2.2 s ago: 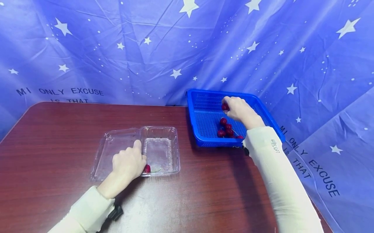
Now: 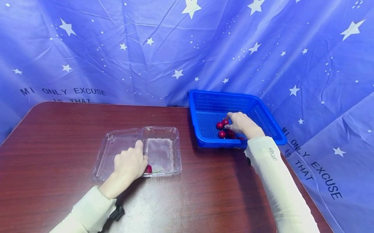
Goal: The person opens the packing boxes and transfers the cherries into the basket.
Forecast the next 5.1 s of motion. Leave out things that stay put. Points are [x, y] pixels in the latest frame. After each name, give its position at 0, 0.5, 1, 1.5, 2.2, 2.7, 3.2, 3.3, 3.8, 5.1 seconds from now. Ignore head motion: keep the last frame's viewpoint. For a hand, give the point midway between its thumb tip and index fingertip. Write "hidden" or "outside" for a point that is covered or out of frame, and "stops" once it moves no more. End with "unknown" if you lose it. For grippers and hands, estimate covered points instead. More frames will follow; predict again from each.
red cherry: [148, 170] [148, 170] [148, 170] [148, 170] [148, 170] [148, 170] [148, 170] [149, 167] [150, 164] [152, 158]
right hand: [231, 124] [232, 124] [226, 119] [213, 114] [187, 125] [167, 145] [155, 164] [154, 165] [154, 165] [157, 161]

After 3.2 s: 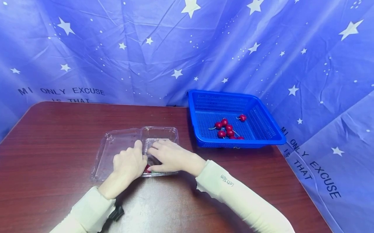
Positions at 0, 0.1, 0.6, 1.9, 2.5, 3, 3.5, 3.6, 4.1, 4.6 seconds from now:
red cherry: [147, 169] [148, 167] [149, 164] [151, 158] [151, 159] [153, 156] [156, 150] [156, 147] [162, 136] [170, 126]
right hand: [154, 164] [153, 165] [153, 165] [156, 161] [156, 160] [158, 159] [160, 153] [160, 150] [163, 138] [172, 128]

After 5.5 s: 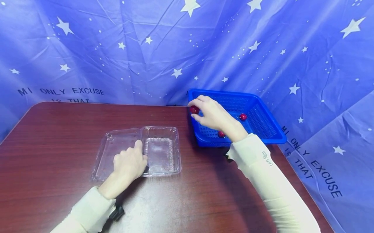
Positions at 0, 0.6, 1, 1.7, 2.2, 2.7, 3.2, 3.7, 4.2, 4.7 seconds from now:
red cherry: [194, 109] [212, 104] [221, 102] [232, 108] [231, 114] [229, 119] [218, 128] stops
right hand: [195, 111] [213, 106] [223, 104] [234, 110] [233, 116] [231, 120] stops

